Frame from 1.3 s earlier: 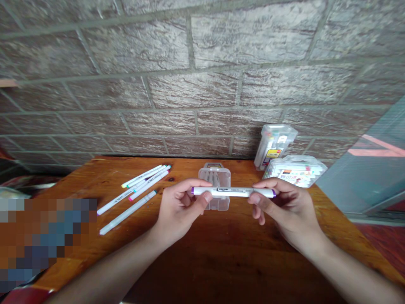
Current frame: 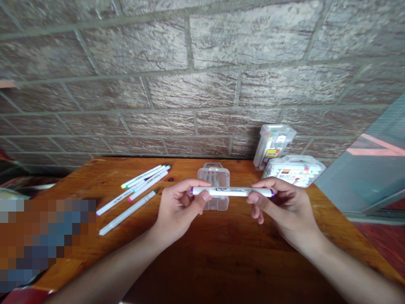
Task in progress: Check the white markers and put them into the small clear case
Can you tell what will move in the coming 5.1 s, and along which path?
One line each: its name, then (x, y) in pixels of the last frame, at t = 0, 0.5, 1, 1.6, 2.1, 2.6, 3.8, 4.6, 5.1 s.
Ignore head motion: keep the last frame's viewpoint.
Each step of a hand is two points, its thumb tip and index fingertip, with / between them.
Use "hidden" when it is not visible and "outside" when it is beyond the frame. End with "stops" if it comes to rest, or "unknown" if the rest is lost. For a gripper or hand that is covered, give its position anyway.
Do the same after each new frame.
white marker with purple ends: (232, 192) (232, 192) (232, 189) (230, 185) (229, 183) (229, 183) (229, 183) (230, 184) (230, 187)
left hand: (211, 190)/(211, 188) (213, 194)/(210, 190) (207, 189)/(210, 184) (198, 182)/(205, 177) (193, 180)/(203, 176) (191, 180)/(204, 175) (191, 179)/(204, 177) (198, 178)/(206, 176) (210, 186)/(208, 182)
right hand: (248, 195)/(251, 190) (249, 196)/(251, 190) (252, 191)/(250, 188) (262, 182)/(252, 179) (266, 181)/(256, 178) (266, 181)/(257, 178) (268, 179)/(256, 178) (266, 178)/(253, 178) (255, 185)/(252, 183)

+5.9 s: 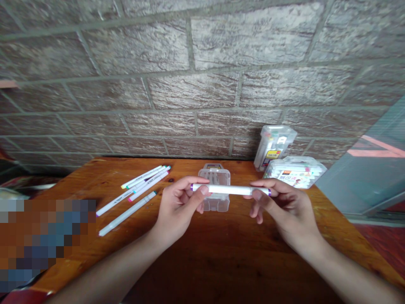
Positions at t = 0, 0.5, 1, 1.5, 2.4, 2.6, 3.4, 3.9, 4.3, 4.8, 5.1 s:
left hand: (209, 186)/(208, 184) (213, 192)/(210, 187) (206, 189)/(208, 183) (215, 194)/(211, 186) (213, 192)/(210, 186) (213, 193)/(209, 186) (216, 195)/(211, 193) (215, 194)/(211, 192) (208, 189)/(210, 187) (205, 186)/(205, 182) (204, 185)/(205, 182)
right hand: (253, 191)/(250, 187) (250, 192)/(249, 188) (257, 189)/(251, 186) (248, 197)/(251, 189) (247, 200)/(251, 189) (247, 202)/(251, 189) (248, 198)/(251, 194) (248, 199)/(251, 193) (252, 196)/(251, 191) (254, 191)/(251, 185) (257, 187)/(254, 182)

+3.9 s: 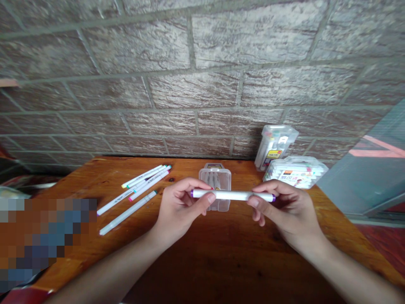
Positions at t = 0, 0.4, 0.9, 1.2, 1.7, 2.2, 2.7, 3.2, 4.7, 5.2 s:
white marker with purple ends: (233, 195) (233, 192) (232, 189) (232, 187) (230, 184) (230, 182) (228, 183) (228, 183) (231, 182) (233, 183)
left hand: (216, 194)/(212, 192) (209, 188)/(211, 186) (206, 185)/(206, 182) (205, 185)/(206, 182) (197, 180)/(205, 175) (195, 180)/(205, 174) (195, 178)/(205, 176) (193, 177)/(204, 174) (192, 179)/(204, 175) (194, 181)/(204, 175)
right hand: (249, 199)/(252, 193) (253, 196)/(252, 190) (255, 191)/(252, 184) (258, 187)/(255, 182) (264, 182)/(255, 178) (269, 181)/(256, 173) (265, 183)/(254, 176) (265, 181)/(254, 176) (271, 178)/(258, 177) (271, 178)/(258, 178)

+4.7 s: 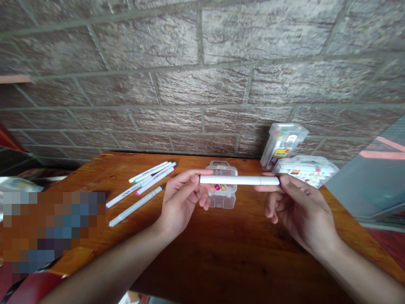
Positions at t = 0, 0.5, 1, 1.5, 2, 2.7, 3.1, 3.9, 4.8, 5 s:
white marker with purple ends: (239, 180) (241, 181) (241, 183) (241, 191) (241, 190) (241, 190) (241, 188) (240, 184) stops
left hand: (200, 175)/(211, 172) (202, 178)/(212, 172) (214, 183)/(215, 178) (224, 192)/(215, 188) (222, 190)/(215, 186) (222, 190)/(216, 186) (220, 188)/(217, 184) (208, 180)/(216, 174) (203, 175)/(215, 170) (203, 176)/(214, 171)
right hand: (281, 177)/(266, 176) (280, 177)/(267, 177) (267, 185)/(264, 183) (257, 193)/(262, 190) (259, 192)/(260, 189) (257, 194)/(259, 191) (259, 192)/(260, 190) (270, 184)/(263, 182) (278, 180)/(263, 175) (279, 180)/(263, 174)

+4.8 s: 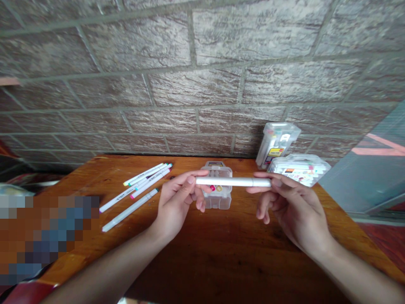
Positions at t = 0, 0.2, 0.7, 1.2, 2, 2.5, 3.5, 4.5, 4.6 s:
white marker with purple ends: (233, 182) (233, 181) (233, 182) (233, 182) (231, 184) (234, 190) stops
left hand: (197, 177)/(208, 171) (196, 177)/(208, 172) (197, 178)/(208, 172) (197, 178)/(208, 173) (205, 181)/(211, 176) (216, 191)/(213, 186) (217, 194)/(214, 187) (216, 191)/(213, 189) (215, 191)/(212, 189)
right hand: (270, 179)/(256, 174) (272, 179)/(256, 173) (272, 178)/(257, 174) (273, 179)/(259, 175) (270, 180)/(257, 183) (252, 192)/(255, 186) (251, 192)/(253, 189) (250, 194)/(253, 192) (250, 194)/(253, 193)

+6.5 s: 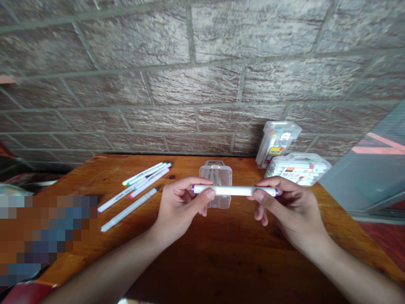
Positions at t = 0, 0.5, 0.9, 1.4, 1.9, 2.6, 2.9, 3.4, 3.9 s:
left hand: (215, 191)/(214, 186) (210, 187)/(212, 184) (207, 184)/(212, 181) (202, 181)/(211, 177) (199, 178)/(209, 176) (196, 177)/(208, 172) (194, 177)/(207, 172) (192, 178)/(207, 173) (193, 177)/(207, 177)
right hand: (252, 193)/(254, 190) (256, 190)/(254, 190) (259, 189)/(256, 187) (261, 185)/(254, 184) (266, 182)/(255, 181) (270, 179)/(256, 177) (272, 177)/(258, 177) stops

